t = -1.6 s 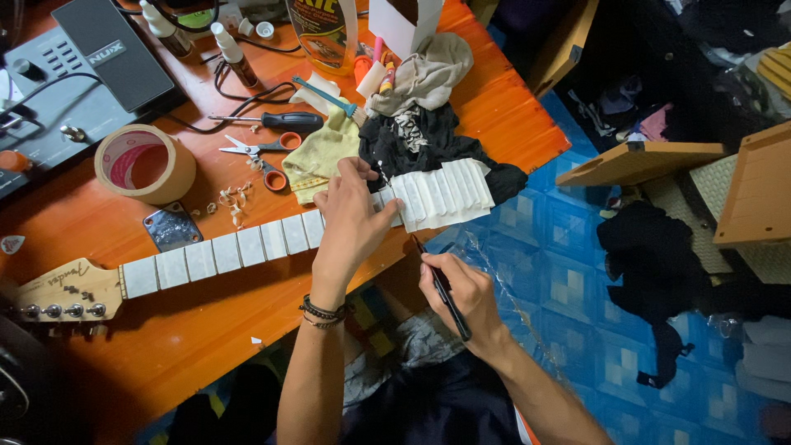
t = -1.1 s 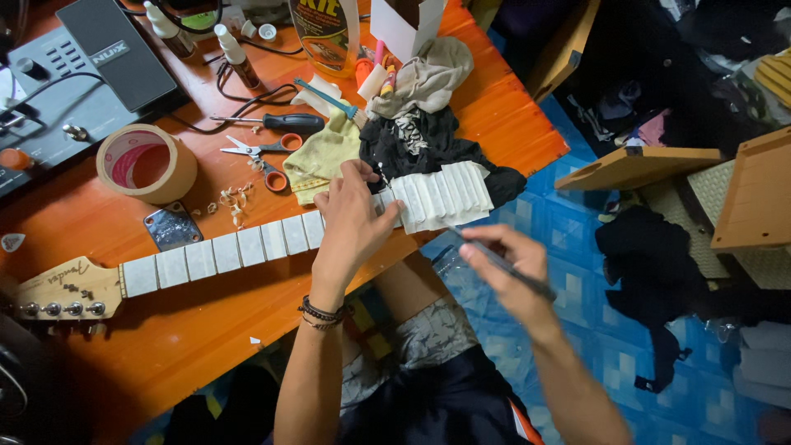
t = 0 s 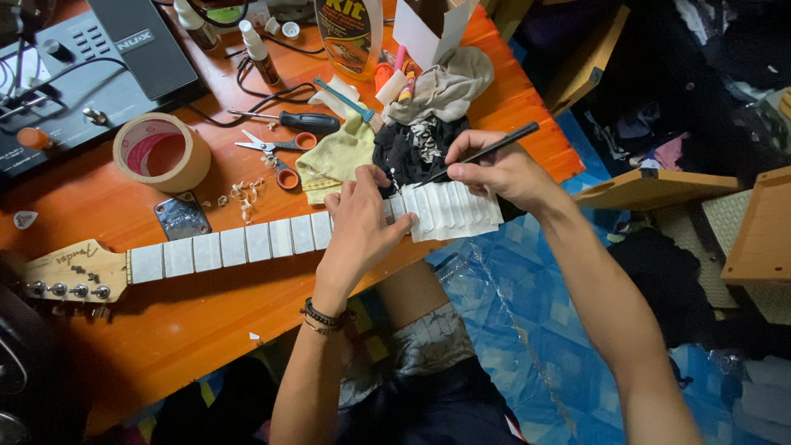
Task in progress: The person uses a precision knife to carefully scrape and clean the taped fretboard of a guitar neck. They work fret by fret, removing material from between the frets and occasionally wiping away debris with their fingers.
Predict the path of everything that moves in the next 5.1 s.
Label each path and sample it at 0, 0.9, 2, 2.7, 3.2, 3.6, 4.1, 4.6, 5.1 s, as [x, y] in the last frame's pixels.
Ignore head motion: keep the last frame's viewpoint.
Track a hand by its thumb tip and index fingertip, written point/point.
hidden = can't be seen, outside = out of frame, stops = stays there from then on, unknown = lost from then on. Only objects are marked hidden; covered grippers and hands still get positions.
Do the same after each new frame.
black precision knife: [480, 153] [454, 132] [420, 123] [423, 110] [426, 121] [418, 123] [412, 122] [408, 123] [415, 114]
right hand: [445, 170]/[444, 161] [433, 164]/[436, 153] [406, 155]/[409, 141] [408, 145]/[411, 131] [408, 159]/[414, 145] [402, 159]/[406, 146] [402, 162]/[405, 145] [397, 153]/[400, 141] [402, 147]/[406, 133]

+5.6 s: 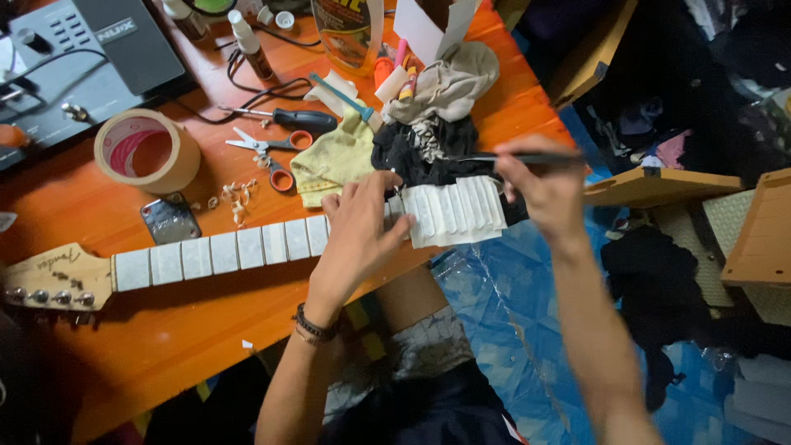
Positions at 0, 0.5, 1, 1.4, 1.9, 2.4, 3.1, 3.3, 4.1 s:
black precision knife: [517, 158] [495, 244] [495, 256] [492, 256] [487, 258] [485, 248] [483, 248] [493, 252] [499, 266]
thin strip of masking tape: hidden hidden hidden hidden hidden hidden hidden [423, 229] [407, 208]
left hand: [411, 228]/[396, 185] [412, 245]/[408, 197] [414, 246]/[412, 204] [415, 246]/[412, 207] [414, 246]/[412, 208] [415, 248]/[411, 207] [418, 239]/[419, 208] [415, 238]/[420, 229] [418, 213]/[421, 211]
right hand: [495, 157]/[494, 152] [477, 229]/[475, 234] [476, 239]/[473, 242] [471, 241]/[470, 242] [465, 246]/[466, 243] [470, 237]/[467, 237] [474, 238]/[468, 233] [488, 244]/[481, 236] [484, 256]/[480, 243]

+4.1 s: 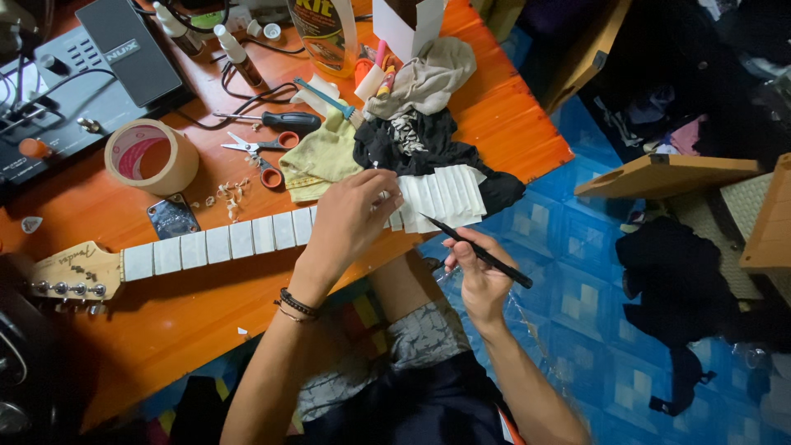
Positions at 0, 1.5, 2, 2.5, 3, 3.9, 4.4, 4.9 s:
black precision knife: [477, 251] [420, 241] [423, 238] [447, 192] [436, 185] [443, 190] [476, 241] [500, 280]
thin strip of masking tape: [383, 198] [374, 144] hidden hidden hidden [347, 173] [272, 188] [193, 204]
left hand: [394, 201]/[397, 199] [367, 123]/[365, 120] [372, 158]/[371, 173] [362, 188]/[372, 194] [364, 190]/[377, 196] [354, 184]/[373, 168] [306, 163]/[292, 159] [197, 184]/[195, 160]
right hand: [461, 241]/[458, 230] [401, 241]/[399, 236] [403, 241]/[401, 234] [423, 195]/[420, 185] [413, 187]/[412, 184] [419, 189]/[416, 188] [447, 238]/[445, 240] [477, 275]/[476, 270]

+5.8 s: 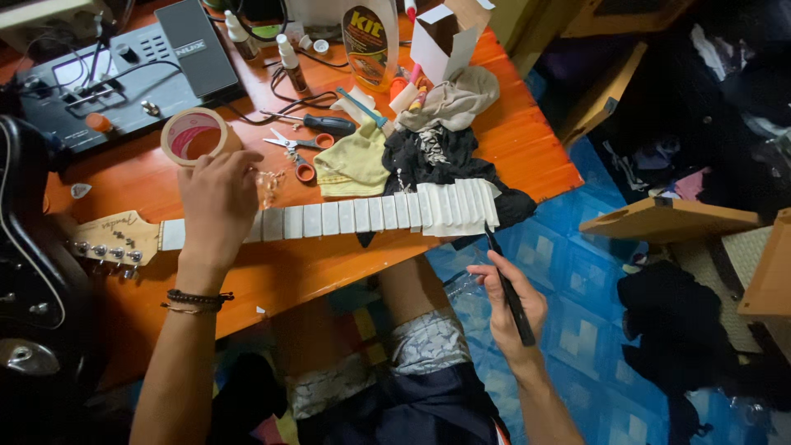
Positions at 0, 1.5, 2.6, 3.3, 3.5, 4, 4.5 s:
black precision knife: [508, 286] [524, 289] [461, 232] [453, 239] [451, 237] [448, 233] [449, 230]
left hand: [252, 171]/[260, 163] [228, 187]/[237, 165] [415, 218]/[423, 201] [416, 218]/[424, 197] [414, 219]/[424, 198] [415, 219]/[423, 197] [414, 208]/[419, 189]
right hand: [489, 280]/[489, 254] [509, 276]/[508, 257] [444, 213]/[442, 204] [437, 219]/[436, 210] [435, 219]/[434, 208] [434, 215]/[431, 204] [434, 212]/[431, 201]

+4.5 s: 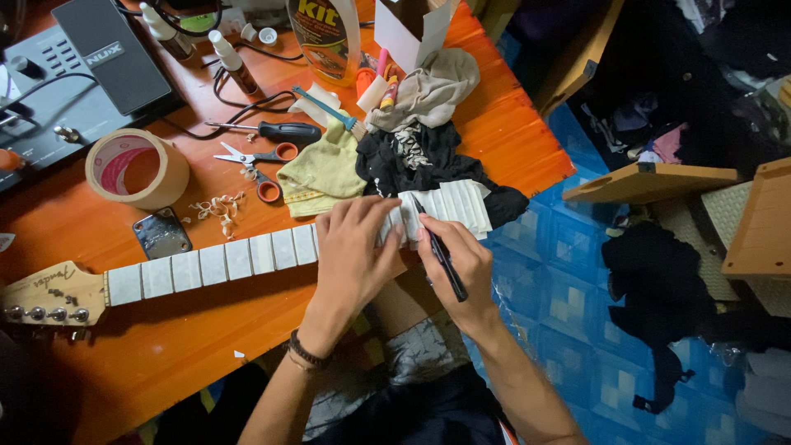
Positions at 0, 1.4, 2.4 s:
left hand: [398, 227]/[401, 203] [401, 191]/[398, 199] [403, 190]/[398, 197]

